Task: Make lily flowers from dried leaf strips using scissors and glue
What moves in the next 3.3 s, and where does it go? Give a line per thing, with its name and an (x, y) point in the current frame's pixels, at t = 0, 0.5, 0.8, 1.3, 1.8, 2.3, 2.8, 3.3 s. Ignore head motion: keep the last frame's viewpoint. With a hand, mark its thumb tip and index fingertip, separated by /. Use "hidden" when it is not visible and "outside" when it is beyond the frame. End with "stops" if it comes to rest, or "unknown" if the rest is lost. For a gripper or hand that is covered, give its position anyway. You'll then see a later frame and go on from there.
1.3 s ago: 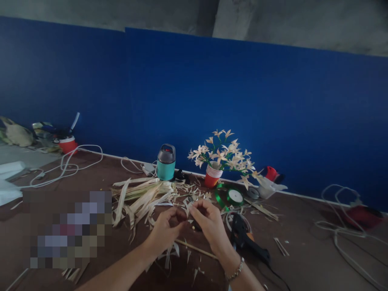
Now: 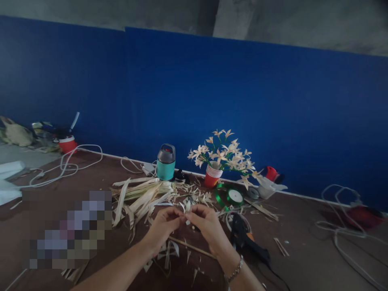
black hot glue gun: (244, 237) (244, 237) (244, 237) (244, 220) (205, 234) stops
right hand: (185, 213)/(188, 218) (186, 211)/(186, 215) (234, 218)/(228, 214) (244, 231)/(241, 219) (198, 235)/(198, 239) (199, 239)/(200, 242) stops

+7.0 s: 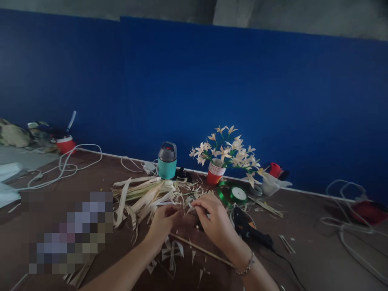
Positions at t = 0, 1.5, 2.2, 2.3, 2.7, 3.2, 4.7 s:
right hand: (199, 207)/(191, 208) (200, 208)/(194, 210) (200, 208)/(195, 210) (201, 208)/(195, 210) (201, 209)/(195, 211) (201, 210)/(195, 212) (195, 211)/(193, 217)

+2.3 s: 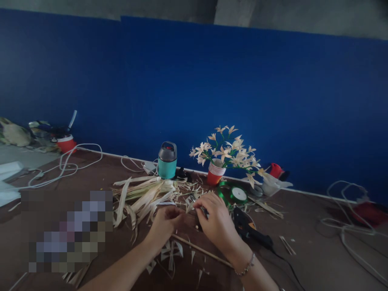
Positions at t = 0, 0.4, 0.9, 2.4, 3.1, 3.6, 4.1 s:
right hand: (200, 208)/(195, 210) (201, 209)/(195, 211) (200, 210)/(195, 212) (195, 211)/(192, 217) (194, 211)/(193, 217) (194, 212)/(192, 218) (190, 214)/(191, 219)

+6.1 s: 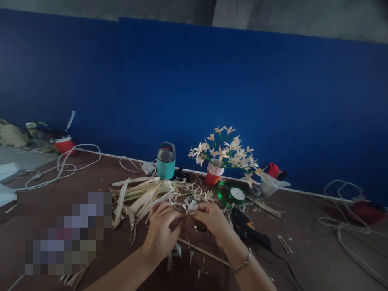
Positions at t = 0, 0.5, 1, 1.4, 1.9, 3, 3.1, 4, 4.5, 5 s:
small dried-leaf lily flower: (189, 209) (188, 209) (191, 214) (194, 216) (194, 216) (194, 218) (194, 218) (191, 213) (189, 212) (187, 210)
left hand: (182, 217)/(185, 220) (180, 217)/(184, 218) (184, 225)/(189, 229) (186, 222)/(187, 225) (187, 223)/(187, 227) (191, 227)/(189, 230) (190, 226)/(190, 228) (184, 221)/(187, 224) (182, 221)/(186, 224) (180, 216)/(182, 220)
right hand: (188, 212)/(192, 220) (190, 205)/(189, 213) (189, 213)/(193, 218) (193, 206)/(196, 210) (193, 213)/(195, 215) (191, 216)/(194, 218) (191, 216)/(193, 218) (190, 220)/(190, 221) (190, 218)/(188, 216) (191, 206)/(190, 213)

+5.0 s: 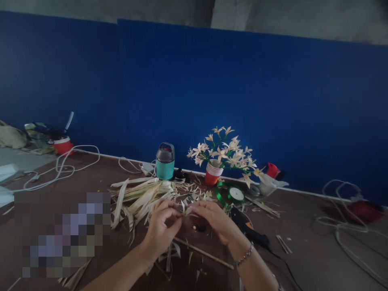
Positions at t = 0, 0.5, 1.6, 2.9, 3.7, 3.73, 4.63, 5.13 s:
left hand: (179, 217)/(181, 221) (179, 216)/(181, 221) (180, 217)/(183, 218) (170, 201)/(171, 213) (171, 202)/(176, 208) (171, 202)/(175, 208) (186, 219)/(186, 221) (189, 220)/(186, 222)
right hand: (190, 206)/(188, 214) (188, 214)/(190, 220) (186, 216)/(187, 213) (194, 214)/(191, 210) (193, 215)/(189, 211) (193, 215)/(189, 212) (190, 219)/(188, 211) (188, 217)/(186, 207)

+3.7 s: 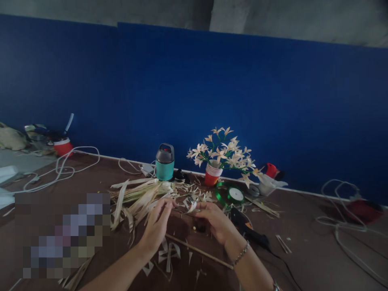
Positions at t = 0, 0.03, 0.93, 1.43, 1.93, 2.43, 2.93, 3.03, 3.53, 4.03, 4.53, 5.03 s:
black hot glue gun: (244, 227) (244, 227) (244, 227) (244, 227) (241, 226) (239, 204) (202, 230) stops
left hand: (171, 203)/(176, 208) (171, 202)/(175, 209) (186, 219)/(186, 221) (189, 220)/(186, 223) (188, 217)/(184, 217) (186, 215)/(182, 217) (186, 215)/(182, 215) (186, 215)/(182, 216) stops
right hand: (193, 216)/(189, 212) (193, 216)/(189, 212) (190, 219)/(187, 211) (188, 218)/(186, 207) (257, 235)/(244, 220) (235, 214)/(234, 207) (198, 232)/(200, 237) (198, 232)/(201, 239) (199, 233)/(202, 239) stops

